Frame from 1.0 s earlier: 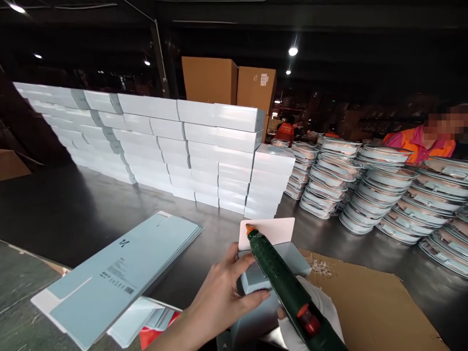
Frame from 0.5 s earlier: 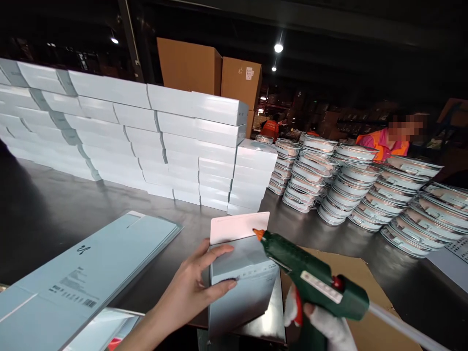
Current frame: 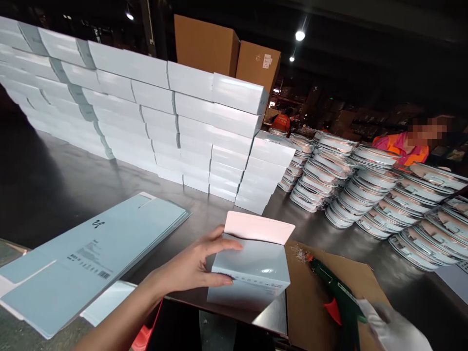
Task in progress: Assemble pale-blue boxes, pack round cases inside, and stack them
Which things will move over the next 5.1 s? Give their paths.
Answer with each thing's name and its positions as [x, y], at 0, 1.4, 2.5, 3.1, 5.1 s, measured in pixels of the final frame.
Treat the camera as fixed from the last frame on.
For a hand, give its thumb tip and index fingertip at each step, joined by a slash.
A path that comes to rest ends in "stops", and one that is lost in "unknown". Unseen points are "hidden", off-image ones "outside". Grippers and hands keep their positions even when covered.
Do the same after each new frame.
green hot glue gun: [342, 300] [368, 308] [368, 308] [368, 308] hidden
pale-blue box: [250, 271] [334, 138] [279, 132] stops
pale-blue box: [95, 255] [95, 255] [184, 284] [226, 270] [241, 317]
left hand: [229, 280]/[242, 250] [184, 244]/[191, 240] [146, 274]/[138, 267] [202, 283]/[211, 267] [234, 349]/[244, 303]
right hand: [349, 291]/[352, 293] [315, 178]/[352, 155] [250, 285]/[257, 262] [286, 277]/[304, 238] unknown

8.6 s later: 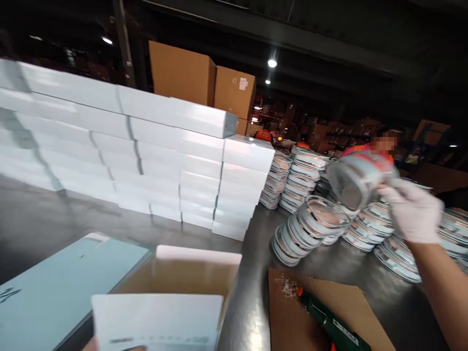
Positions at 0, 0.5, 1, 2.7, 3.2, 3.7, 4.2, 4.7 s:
green hot glue gun: [335, 327] [335, 327] [335, 327] [248, 327] [288, 320] [317, 315] [322, 340] [322, 340]
pale-blue box: hidden outside [188, 350] [211, 333] [206, 331] [198, 337] [191, 341] [230, 333]
round cases in clear wrap: [358, 177] [246, 258] [207, 302] hidden hidden hidden hidden hidden
right hand: [376, 186]/[369, 186] [274, 261]/[269, 256] [240, 346]/[235, 288] outside unknown

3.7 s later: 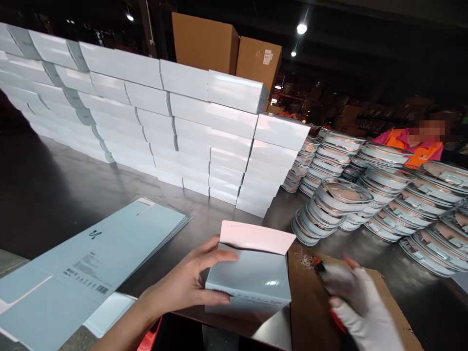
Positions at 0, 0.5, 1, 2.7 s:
green hot glue gun: [342, 288] [350, 304] stops
pale-blue box: [250, 278] [245, 281] [277, 276] [292, 108]
pale-blue box: [91, 263] [91, 263] [91, 263] [195, 322]
left hand: [229, 298]/[240, 261] [231, 297]/[241, 285] [213, 260]/[214, 230] unknown
right hand: [331, 301]/[338, 265] [266, 307]/[258, 288] unknown

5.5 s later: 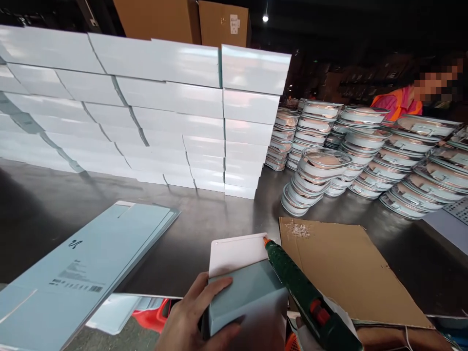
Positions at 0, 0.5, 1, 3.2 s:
pale-blue box: [245, 297] [244, 308] [245, 319] [248, 267]
round cases in clear wrap: [324, 162] [324, 162] [324, 162] [250, 233]
left hand: [226, 321]/[228, 281] [213, 339]/[218, 292] [222, 321]/[207, 287] [224, 273]/[226, 242]

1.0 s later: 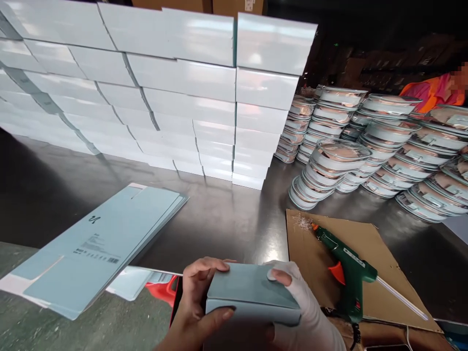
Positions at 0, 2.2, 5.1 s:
pale-blue box: [250, 302] [255, 254] [255, 240]
round cases in clear wrap: [341, 155] [257, 223] hidden
left hand: [228, 302]/[215, 270] [231, 259]/[233, 230] [236, 250]/[246, 225]
right hand: [264, 337]/[269, 271] [321, 217]/[317, 197] unknown

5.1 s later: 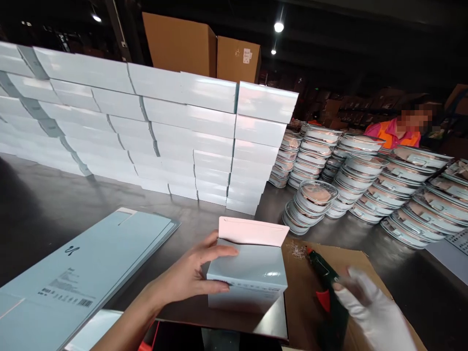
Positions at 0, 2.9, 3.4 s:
pale-blue box: [247, 273] [275, 205] [275, 205]
pale-blue box: [69, 273] [75, 269] [191, 328]
left hand: [227, 286]/[239, 256] [87, 224]/[51, 229] unknown

